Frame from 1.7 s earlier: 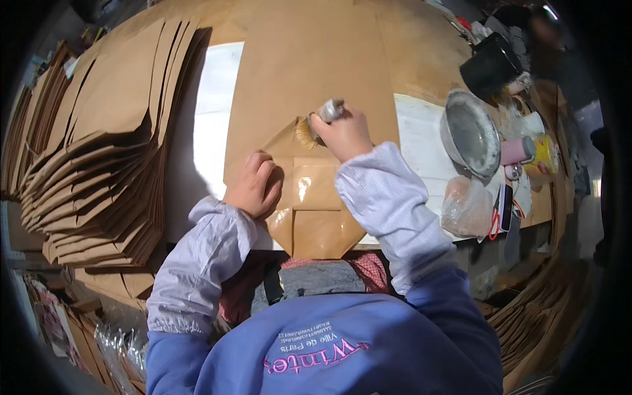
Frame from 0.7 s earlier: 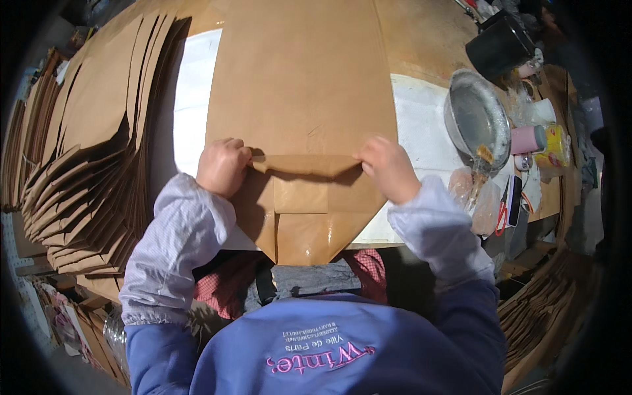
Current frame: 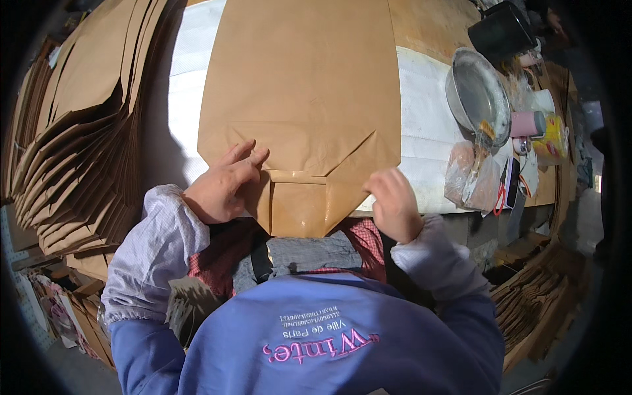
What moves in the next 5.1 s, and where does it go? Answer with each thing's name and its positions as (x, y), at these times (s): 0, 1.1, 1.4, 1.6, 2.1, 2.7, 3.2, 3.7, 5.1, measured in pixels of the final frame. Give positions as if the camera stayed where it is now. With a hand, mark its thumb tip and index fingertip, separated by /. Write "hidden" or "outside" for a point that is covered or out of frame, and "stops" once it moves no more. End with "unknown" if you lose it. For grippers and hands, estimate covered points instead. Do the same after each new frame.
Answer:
brown paper bag: (301, 84) (305, 74) (304, 67) (303, 65) (302, 61) (106, 12) (69, 81) (92, 52) (92, 52)
brown paper bag: hidden hidden hidden hidden hidden outside outside outside (290, 33)
stack of brown paper bags: hidden hidden hidden hidden hidden outside outside outside (295, 45)
left hand: (238, 204)/(257, 179) (270, 127)/(248, 125) (289, 179)/(283, 126) (279, 173)/(264, 119) (270, 162)/(256, 120) (77, 91)/(81, 84) (28, 174)/(27, 153) (207, 188)/(198, 165) (220, 127)/(224, 118)
right hand: (375, 199)/(360, 174) (338, 126)/(359, 135) (302, 181)/(311, 131) (310, 175)/(331, 128) (346, 160)/(365, 117) (326, 187)/(320, 174) (307, 145)/(298, 134) outside (375, 122)/(373, 114)

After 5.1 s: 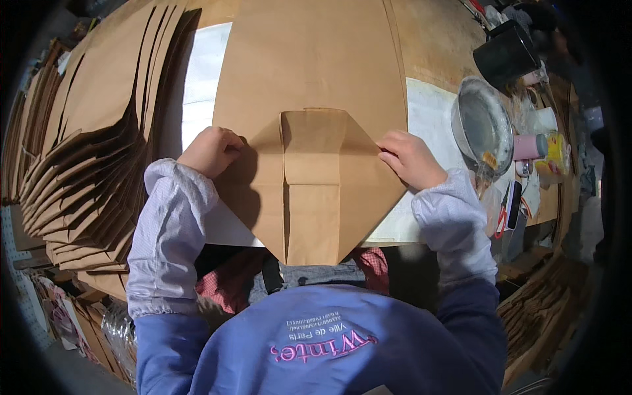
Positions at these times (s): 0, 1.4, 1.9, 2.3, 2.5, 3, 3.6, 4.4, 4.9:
brown paper bag: (311, 104) (305, 119) (328, 128) (333, 132) (322, 134) (309, 139) (262, 182) (248, 189) (237, 200)
left hand: (233, 157)/(238, 148) (283, 204)/(254, 151) (285, 155)/(264, 123) (274, 148)/(262, 127) (277, 145)/(265, 124) (269, 131)/(274, 132) (289, 138)/(281, 137) (310, 159)/(307, 151) (314, 159)/(310, 152)
right hand: (382, 156)/(380, 148) (321, 213)/(340, 154) (352, 150)/(354, 132) (292, 175)/(286, 148) (286, 165)/(280, 140) (269, 176)/(279, 178) (325, 155)/(336, 131) (347, 153)/(344, 156) (328, 174)/(329, 166)

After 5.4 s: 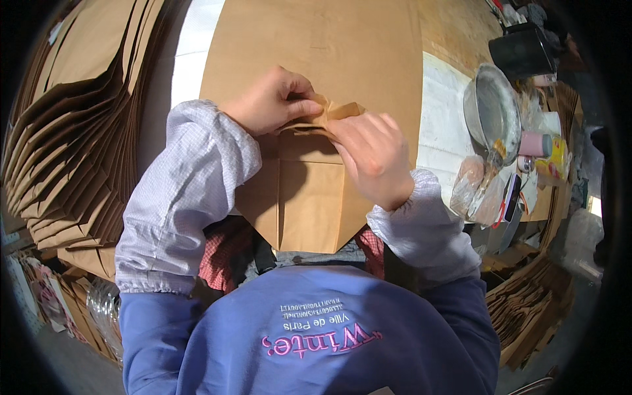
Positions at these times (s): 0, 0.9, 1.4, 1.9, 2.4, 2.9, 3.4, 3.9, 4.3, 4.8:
glue brush: (494, 164) (494, 164) (494, 164) (494, 164) (493, 168) (509, 139) (516, 150) (321, 119) (409, 132) (368, 160)
brown paper bag: (314, 91) (314, 90) (314, 77) (319, 70) (329, 55) (329, 54) (342, 55) (316, 70) stops
left hand: (319, 107)/(312, 107) (293, 167)/(295, 159) (235, 165)/(243, 148) (256, 175)/(270, 143) (272, 177)/(261, 129) (256, 190)/(250, 146) (271, 200)/(271, 99) (283, 197)/(277, 96) (281, 193)/(283, 101) (262, 191)/(252, 158)
right hand: (341, 152)/(340, 140) (342, 183)/(336, 157) (383, 173)/(371, 138) (373, 165)/(380, 163) (481, 192)/(476, 171) (513, 131)/(509, 132) (528, 146)/(523, 141) (299, 117)/(297, 121) (395, 131)/(394, 127) (373, 176)/(364, 149)

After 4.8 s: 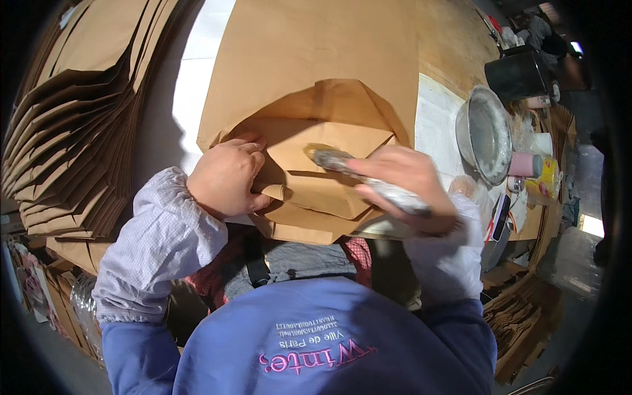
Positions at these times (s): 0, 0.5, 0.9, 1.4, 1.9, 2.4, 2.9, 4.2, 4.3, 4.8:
glue brush: (360, 175) (413, 142) (348, 162) (398, 172) (361, 98) (348, 102) (341, 113) (359, 220) (377, 221) (328, 256)
left hand: (255, 200)/(247, 167) (265, 162)/(257, 156) (271, 139)/(258, 131) (274, 132)/(269, 129) (310, 168)/(306, 150) (282, 167)/(268, 125) (231, 171)/(211, 123) (275, 161)/(277, 117) (275, 161)/(278, 118) (270, 140)/(279, 116)
right hand: (364, 191)/(357, 164) (404, 139)/(401, 136) (327, 155)/(328, 158) (394, 168)/(392, 169) (389, 111)/(366, 97) (385, 111)/(358, 102) (375, 113)/(351, 106) (357, 210)/(343, 199) (377, 231)/(371, 214) (329, 265)/(318, 248)

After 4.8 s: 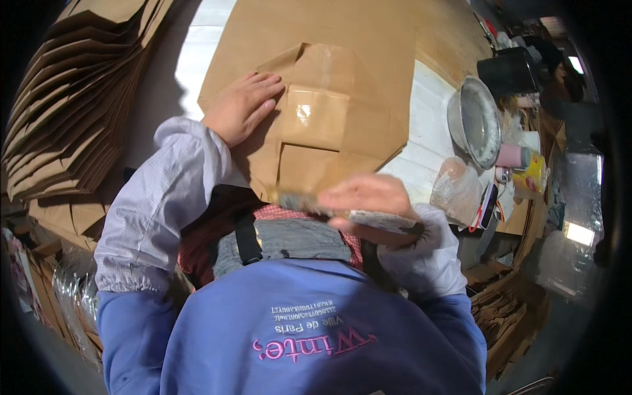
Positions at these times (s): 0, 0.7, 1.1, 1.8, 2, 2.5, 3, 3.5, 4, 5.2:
glue brush: (331, 208) (355, 199) (409, 107) (308, 62) (318, 52) (470, 165) stops
left hand: (269, 107)/(280, 84) (269, 103)/(282, 84) (268, 106)/(281, 88) (269, 114)/(261, 98) (269, 113)/(261, 96) (260, 107)/(258, 96) (239, 90)/(244, 84) (238, 85)/(242, 81) (240, 137)/(259, 114) (271, 102)/(245, 102)
right hand: (328, 223)/(319, 203) (346, 232)/(344, 219) (403, 110)/(399, 106) (298, 57)/(301, 64) (315, 45)/(322, 55) (468, 188)/(469, 169) (367, 111)/(368, 107) (367, 116)/(371, 110) (367, 164)/(344, 138) (346, 119)/(361, 129)

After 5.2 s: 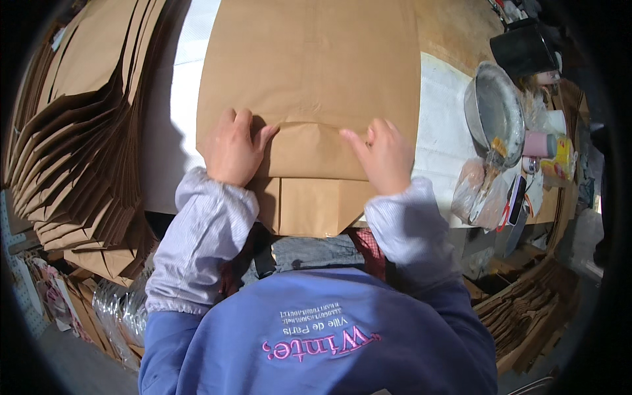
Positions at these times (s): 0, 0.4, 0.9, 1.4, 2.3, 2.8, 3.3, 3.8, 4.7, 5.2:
brown paper bag: (310, 77) (311, 68) (315, 60) (303, 18) (57, 69) (86, 40) stops
stack of brown paper bags: hidden hidden hidden hidden (304, 62) (316, 72) (313, 79) (313, 81) (323, 89) (310, 87)
left hand: (271, 129)/(245, 134) (296, 175)/(296, 124) (289, 179)/(279, 122) (310, 130)/(303, 106) (63, 131)/(64, 118) (273, 126)/(254, 100) (234, 133)/(234, 130) (270, 176)/(245, 120) (249, 111)/(263, 105) (292, 105)/(292, 91)
right hand: (353, 133)/(371, 141) (316, 169)/(328, 133) (304, 181)/(323, 127) (370, 172)/(373, 144) (366, 157)/(369, 139) (364, 125)/(378, 113) (387, 147)/(379, 136) (339, 181)/(366, 127) (264, 137)/(277, 134) (352, 123)/(368, 106)

